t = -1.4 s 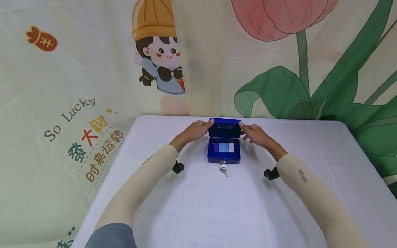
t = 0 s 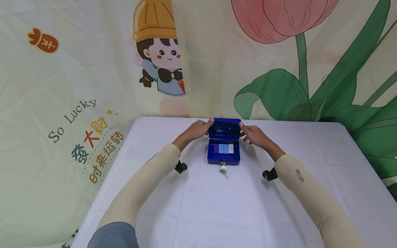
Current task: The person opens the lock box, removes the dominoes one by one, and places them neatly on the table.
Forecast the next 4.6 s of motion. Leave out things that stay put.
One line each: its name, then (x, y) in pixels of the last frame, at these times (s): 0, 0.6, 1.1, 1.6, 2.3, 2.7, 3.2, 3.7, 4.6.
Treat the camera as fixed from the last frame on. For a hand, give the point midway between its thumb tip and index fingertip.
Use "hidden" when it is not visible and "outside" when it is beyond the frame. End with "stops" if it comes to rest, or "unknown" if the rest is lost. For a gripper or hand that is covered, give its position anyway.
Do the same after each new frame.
left hand: (201, 126) (201, 127) (201, 134) (201, 144) (203, 149) stops
right hand: (228, 126) (229, 129) (229, 135) (228, 138) (223, 143) (215, 147) (208, 149) (205, 149) (204, 150)

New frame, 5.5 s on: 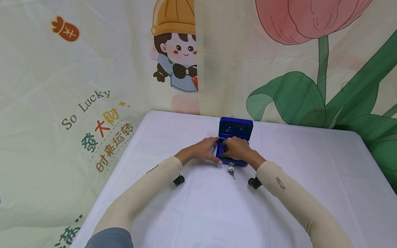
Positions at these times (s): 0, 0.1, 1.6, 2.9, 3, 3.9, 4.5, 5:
purple domino: hidden hidden hidden (223, 148) (224, 148) (230, 147) (235, 148) (240, 150)
right hand: (210, 151) (210, 151) (208, 152) (210, 151) (210, 151) (216, 151) (222, 151) (228, 152)

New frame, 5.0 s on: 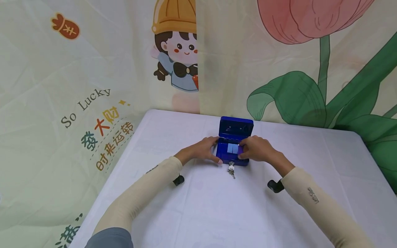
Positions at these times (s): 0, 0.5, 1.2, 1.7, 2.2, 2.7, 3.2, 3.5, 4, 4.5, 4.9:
purple domino: (241, 149) (246, 150) (252, 151) (257, 152) (259, 157) (259, 160) stops
right hand: (228, 151) (234, 152) (240, 153) (245, 155) (246, 158) (246, 161) (246, 161) (246, 162) (246, 162) (245, 158) (242, 154)

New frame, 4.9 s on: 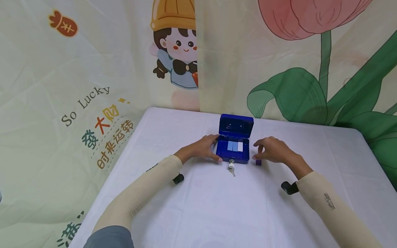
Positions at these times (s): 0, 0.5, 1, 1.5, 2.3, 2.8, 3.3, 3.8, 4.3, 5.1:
light blue domino: (230, 145) (230, 145) (230, 145) (230, 145) (230, 145) (229, 145) (226, 146) (223, 147) (220, 147) (219, 147)
right hand: (242, 153) (230, 148) (222, 147) (220, 148) (218, 147) (217, 146) (214, 147) (210, 149) stops

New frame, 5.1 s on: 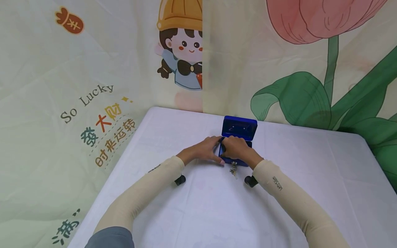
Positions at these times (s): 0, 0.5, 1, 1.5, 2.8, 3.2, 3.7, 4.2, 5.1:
light blue domino: (221, 149) (222, 150) (222, 150) (222, 150) (229, 148) (232, 148) (237, 149) (243, 150) (256, 151)
right hand: (211, 151) (211, 151) (210, 151) (211, 151) (216, 151) (219, 150) (224, 151) (230, 152) (243, 153)

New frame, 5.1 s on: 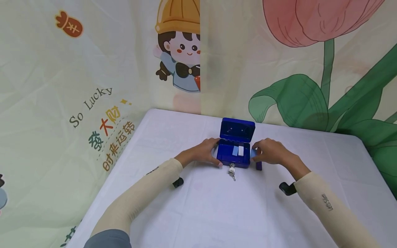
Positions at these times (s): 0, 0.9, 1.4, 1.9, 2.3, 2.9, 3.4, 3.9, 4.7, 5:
light blue domino: (254, 153) (263, 157) (265, 161) (266, 163) (266, 164) stops
right hand: (241, 154) (250, 159) (253, 162) (252, 164) (252, 165) (252, 165) (253, 164) (243, 155) (228, 152) (227, 153)

